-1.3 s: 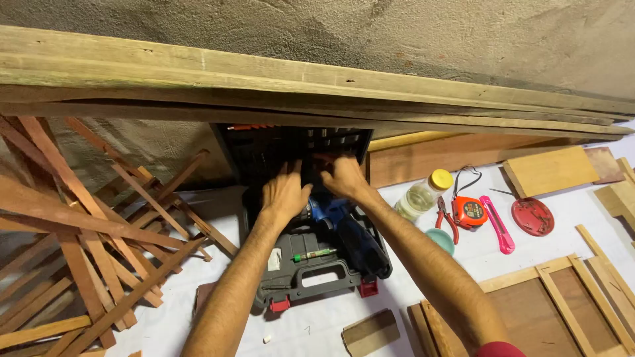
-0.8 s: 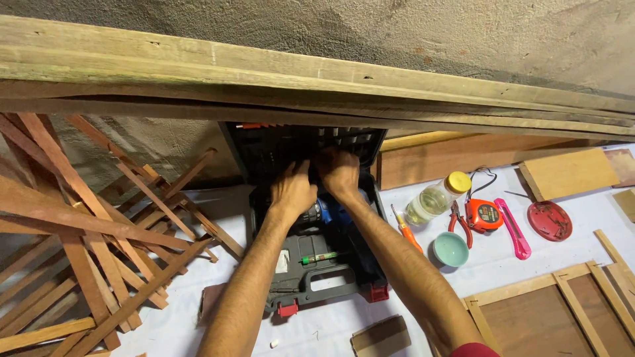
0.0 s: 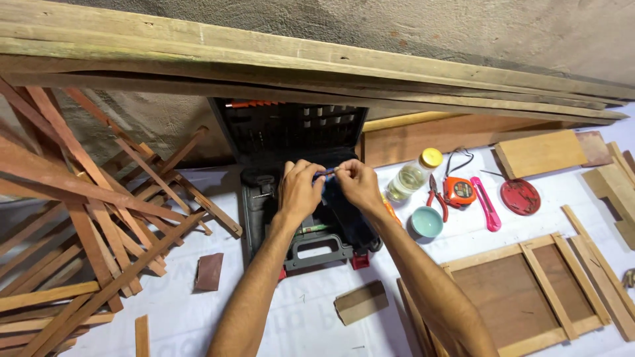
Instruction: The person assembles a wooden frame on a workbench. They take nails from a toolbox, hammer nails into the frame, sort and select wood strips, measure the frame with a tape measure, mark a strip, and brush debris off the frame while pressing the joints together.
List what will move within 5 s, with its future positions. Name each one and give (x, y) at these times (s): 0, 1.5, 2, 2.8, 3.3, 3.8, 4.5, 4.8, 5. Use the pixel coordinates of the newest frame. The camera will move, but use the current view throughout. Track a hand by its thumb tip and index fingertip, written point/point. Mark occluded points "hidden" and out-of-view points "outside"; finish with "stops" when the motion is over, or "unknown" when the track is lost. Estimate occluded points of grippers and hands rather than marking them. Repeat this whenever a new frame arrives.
small metal bit: (328, 172) (336, 264) (352, 329) (477, 345) (574, 319) (588, 301) outside outside outside
left hand: (323, 178)/(323, 171) (323, 268)/(326, 252) (343, 336)/(347, 322) (469, 356)/(466, 345) (581, 327)/(567, 322) (595, 315)/(581, 297) outside outside outside
right hand: (338, 168)/(339, 174) (354, 271)/(352, 261) (369, 332)/(371, 314) (499, 345)/(485, 342) (577, 303)/(565, 306) (606, 287)/(591, 296) outside outside outside

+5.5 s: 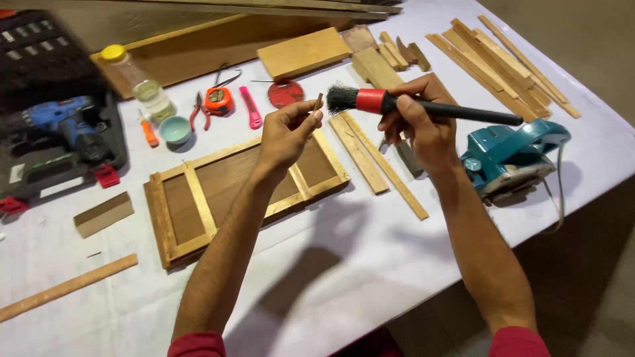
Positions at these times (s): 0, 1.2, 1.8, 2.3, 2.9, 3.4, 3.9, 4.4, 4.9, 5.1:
small metal bit: (319, 102) (285, 140) (280, 139) (287, 131) (346, 121) (395, 118) (390, 117) (341, 108) (299, 128) (283, 136)
black brush with red collar: (422, 106) (374, 107) (369, 104) (358, 144) (399, 117) (433, 140) (425, 132) stops
left hand: (320, 114)/(322, 104) (287, 154)/(290, 143) (280, 150)/(290, 141) (279, 142)/(297, 136) (342, 126)/(354, 127) (391, 121)/(402, 125) (387, 122)/(392, 125) (335, 107)/(334, 103) (310, 120)/(316, 113) (301, 129)/(302, 118)
right hand: (402, 98)/(395, 94) (353, 92)/(355, 95) (349, 93)/(352, 94) (331, 138)/(331, 137) (399, 127)/(382, 103) (442, 140)/(426, 132) (396, 117)/(388, 106) (350, 117)/(347, 111) (396, 153)/(415, 141) (399, 158)/(415, 146)

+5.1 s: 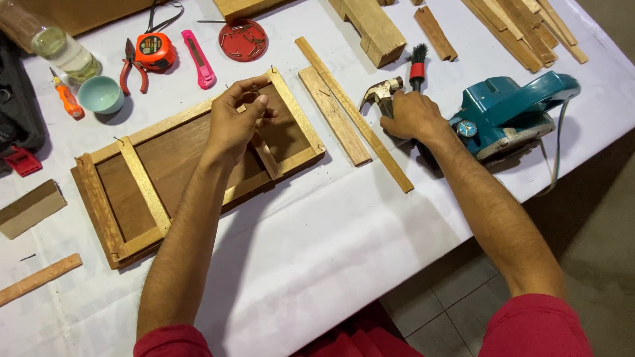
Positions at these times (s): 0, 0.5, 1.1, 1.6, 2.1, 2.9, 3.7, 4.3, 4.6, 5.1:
small metal bit: (243, 107) (248, 109) (254, 112) stops
claw hammer: (390, 109) (398, 54) (288, 60) (258, 70) (262, 70) (265, 73) (269, 79) (264, 67) (263, 74) (263, 73)
left hand: (265, 97)/(266, 81) (237, 109)/(238, 102) (255, 112)/(258, 110) (258, 118)/(258, 115) (259, 118)/(259, 116) (259, 120)/(259, 120) stops
right hand: (385, 123)/(403, 107) (386, 68)/(397, 67) (281, 61)/(292, 69) (248, 76)/(253, 72) (255, 69)/(260, 72) (257, 71)/(260, 79) (261, 72)/(263, 81) (259, 62)/(261, 70) (257, 74)/(261, 77) (255, 68)/(259, 71)

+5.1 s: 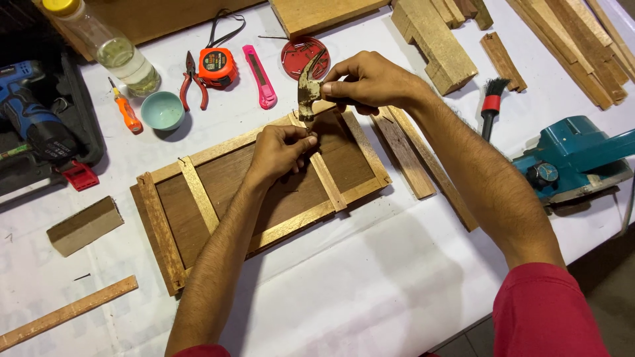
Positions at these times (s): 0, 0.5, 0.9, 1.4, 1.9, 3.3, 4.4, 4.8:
small metal bit: (310, 132) (309, 132) (329, 127) (359, 131) (373, 124) (214, 186) (363, 128) (356, 130)
claw hammer: (333, 93) (371, 96) (442, 103) (425, 104) (431, 90) (192, 228) (315, 117) (311, 119)
left hand: (314, 140)/(314, 141) (315, 138)/(313, 139) (333, 132)/(332, 129) (361, 139)/(359, 139) (373, 125)/(378, 122) (207, 223)/(197, 200) (322, 103)/(324, 103) (320, 106)/(321, 105)
right hand: (326, 87)/(326, 89) (366, 93)/(360, 95) (442, 99)/(436, 105) (425, 101)/(422, 86) (438, 79)/(433, 78) (229, 199)/(232, 193) (366, 136)/(365, 132) (359, 138)/(362, 134)

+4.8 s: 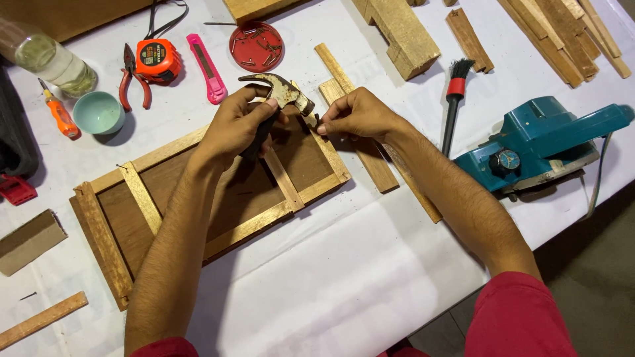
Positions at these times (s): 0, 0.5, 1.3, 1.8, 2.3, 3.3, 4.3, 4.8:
small metal bit: (319, 122) (318, 129) (320, 129) (321, 130) (324, 133) hidden (428, 129) (428, 129)
black brush with red collar: (452, 109) (452, 109) (452, 109) (452, 109) (452, 109) (446, 113) (457, 78) (381, 120)
claw hammer: (267, 114) (275, 118) (276, 111) (281, 117) (285, 121) (400, 116) (406, 136) (406, 136)
left hand: (273, 100)/(277, 99) (283, 105)/(289, 107) (286, 99)/(287, 101) (290, 106)/(292, 112) (293, 109)/(294, 114) (407, 99)/(395, 115) (395, 115)/(382, 108) (298, 171)/(291, 155)
right hand: (322, 130)/(326, 125) (322, 135)/(328, 132) (323, 138)/(325, 134) (326, 139)/(329, 134) (327, 139)/(329, 133) (420, 113)/(429, 110) (463, 77)/(454, 81) (351, 132)/(357, 137)

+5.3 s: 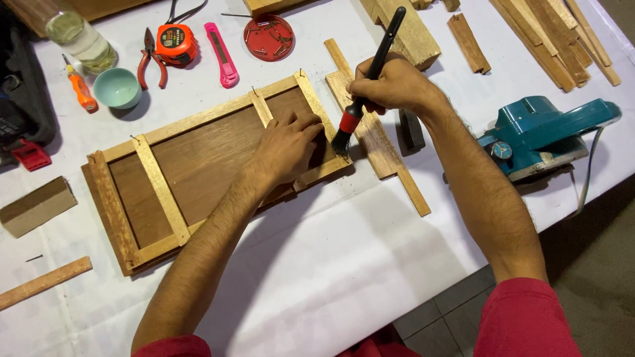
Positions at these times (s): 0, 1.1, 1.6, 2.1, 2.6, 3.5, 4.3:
black brush with red collar: (369, 81) (413, 67) (377, 64) (382, 72) hidden hidden hidden
long reddish wood strip: (35, 287) (35, 287) (35, 287) (35, 287) (35, 287) outside outside
left hand: (311, 148)/(319, 126) (327, 129)/(334, 109) (354, 95)/(357, 70) (348, 100)/(347, 74) (246, 161)/(233, 131) outside outside
right hand: (353, 85)/(362, 97) (393, 68)/(392, 60) (377, 77)/(362, 62) (381, 83)/(371, 64) (303, 144)/(285, 120) outside (4, 265)/outside

